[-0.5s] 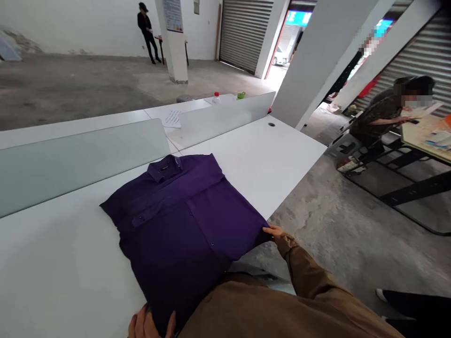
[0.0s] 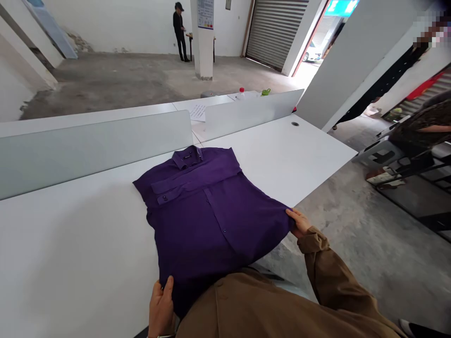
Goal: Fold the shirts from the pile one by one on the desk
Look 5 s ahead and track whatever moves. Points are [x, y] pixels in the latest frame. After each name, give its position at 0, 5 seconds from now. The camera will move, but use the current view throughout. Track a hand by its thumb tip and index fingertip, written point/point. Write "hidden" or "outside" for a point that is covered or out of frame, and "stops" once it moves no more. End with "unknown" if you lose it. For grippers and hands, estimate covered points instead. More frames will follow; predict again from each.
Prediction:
right hand: [284, 211]/[285, 211] [299, 207]/[297, 205]

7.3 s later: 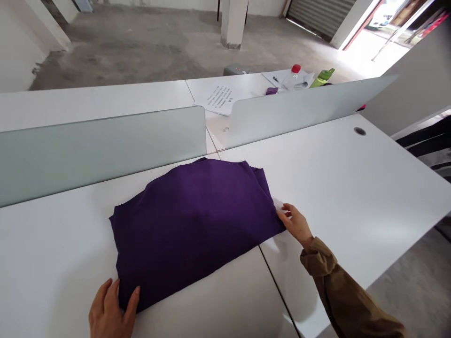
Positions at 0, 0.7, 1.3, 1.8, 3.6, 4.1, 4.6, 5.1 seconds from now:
purple shirt: [197, 225] [208, 240] [176, 251] [171, 250] hidden hidden hidden hidden
left hand: [138, 288]/[122, 273] [128, 326]/[118, 305] outside/[115, 333] outside unknown
right hand: [277, 210]/[281, 204] [284, 245]/[283, 237] outside/[126, 305] outside/[157, 330] unknown

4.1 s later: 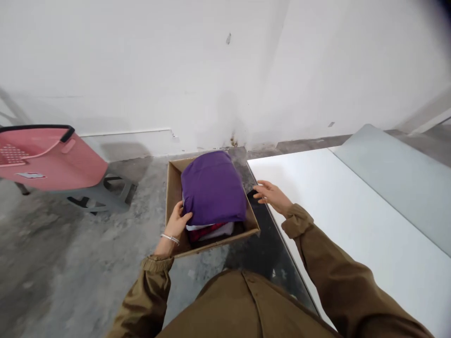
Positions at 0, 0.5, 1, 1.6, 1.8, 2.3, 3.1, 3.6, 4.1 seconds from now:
purple shirt: [213, 190] [202, 199] stops
left hand: [191, 214]/[185, 201] [210, 222]/[210, 211] [228, 231]/[237, 220] [236, 228]/[237, 226] [234, 229]/[235, 226] [235, 231]/[235, 227] [236, 224]/[239, 223] [232, 218]/[236, 213] [234, 216]/[236, 210]
right hand: [257, 189]/[257, 184] [326, 264]/[330, 265] [342, 301]/[345, 303] [343, 302]/[348, 307] [344, 304]/[349, 308] [345, 304]/[350, 309] [345, 303]/[350, 308] [344, 302]/[349, 306] [343, 301]/[347, 305]

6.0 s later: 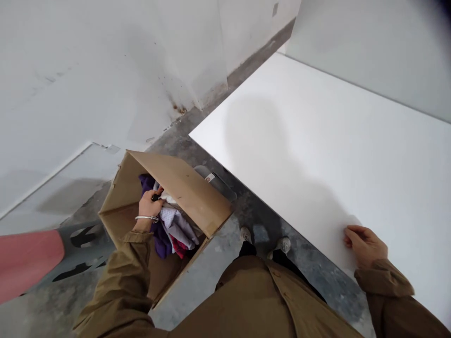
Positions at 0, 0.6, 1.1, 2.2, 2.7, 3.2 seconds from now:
cardboard box: [163, 221] [164, 213] [164, 213] [175, 233] [219, 263] hidden
cream and dark clothes bundle: [168, 198] [205, 185] [202, 183] [177, 200] [328, 318] hidden
left hand: [163, 199]/[161, 195] [200, 186]/[194, 180] [207, 190]/[198, 183] [126, 192]/[113, 192] unknown
right hand: [343, 229]/[347, 227] [344, 230]/[347, 227] [344, 230]/[348, 227] [230, 212]/[221, 203] [288, 260]/[278, 248] outside

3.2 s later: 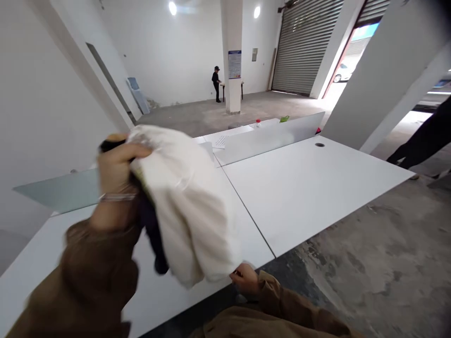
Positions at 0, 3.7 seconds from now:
cream and dark clothes bundle: [185, 202] [290, 192]
left hand: [142, 143]/[133, 141] [203, 128]/[205, 130]
right hand: [233, 277]/[229, 278] [254, 255]/[250, 257]

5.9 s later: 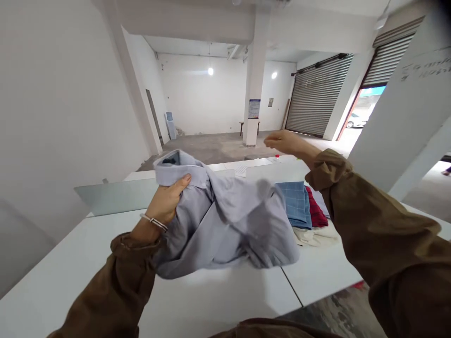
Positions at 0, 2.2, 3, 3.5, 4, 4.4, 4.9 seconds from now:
light grey button-up shirt: [222, 221] [191, 199] [195, 208] [208, 253] [208, 266] [208, 266] [207, 260]
right hand: [261, 146]/[263, 147] [260, 138]/[269, 132] [257, 134]/[257, 135] [227, 187]/[228, 180] [224, 223]/[225, 218] [218, 214]/[220, 210] [219, 215]/[219, 211]

